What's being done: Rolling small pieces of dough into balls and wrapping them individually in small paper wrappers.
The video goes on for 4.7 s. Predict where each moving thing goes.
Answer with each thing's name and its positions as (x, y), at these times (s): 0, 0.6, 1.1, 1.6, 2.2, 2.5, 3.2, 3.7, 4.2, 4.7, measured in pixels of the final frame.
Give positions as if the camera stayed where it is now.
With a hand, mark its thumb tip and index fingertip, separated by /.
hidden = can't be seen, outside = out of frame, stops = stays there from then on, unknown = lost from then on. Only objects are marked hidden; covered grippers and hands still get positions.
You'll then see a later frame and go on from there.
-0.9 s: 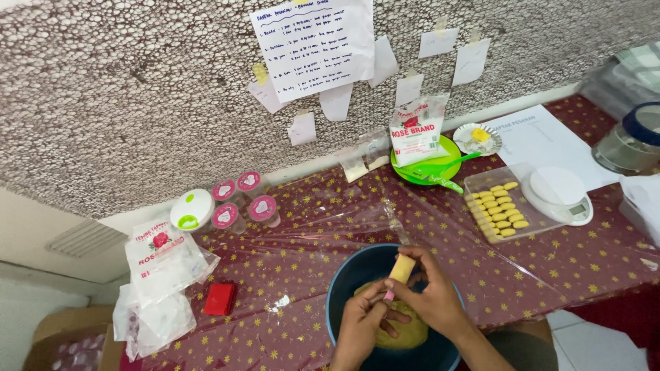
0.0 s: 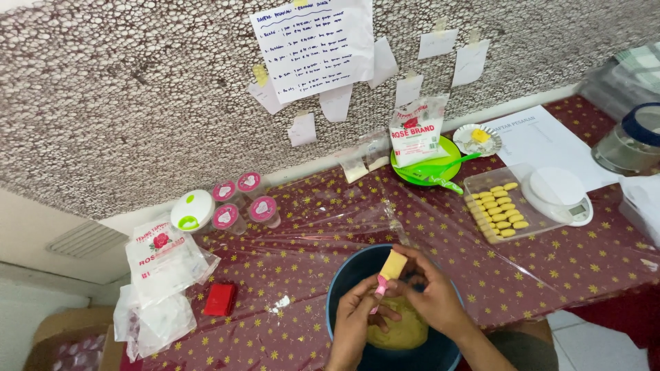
small pink plastic dough mold: (382, 285) (381, 285) (384, 285) (394, 287) (375, 300) (378, 300) (376, 300) (376, 301) (378, 301) (381, 300)
small piece of yellow dough: (394, 265) (393, 265) (397, 266) (408, 269) (388, 280) stops
left hand: (380, 287)/(387, 272) (377, 291)/(387, 273) (379, 293)/(390, 274) (389, 291)/(398, 284) (374, 281)/(384, 290) (375, 281)/(382, 295) (372, 280)/(375, 298) (370, 278)/(371, 299) (372, 278)/(378, 298) (379, 283)/(383, 295)
right hand: (388, 283)/(392, 248) (391, 282)/(393, 249) (391, 278)/(396, 253) (395, 275)/(404, 261) (382, 295)/(378, 262) (384, 293)/(378, 267) (382, 297)/(376, 267) (383, 295)/(375, 268) (385, 290)/(376, 269) (388, 285)/(380, 270)

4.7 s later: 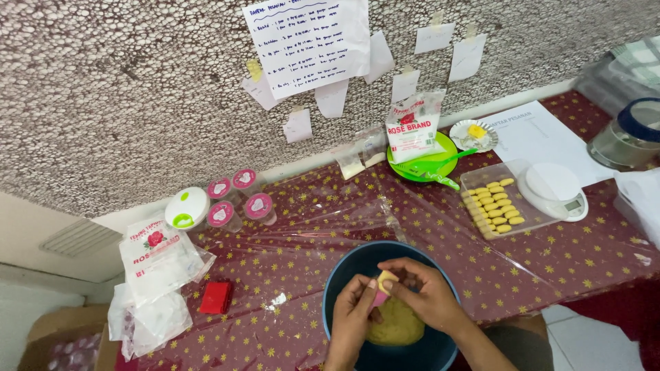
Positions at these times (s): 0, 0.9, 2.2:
left hand: (376, 280)/(380, 293) (369, 275)/(385, 288) (367, 279)/(369, 274)

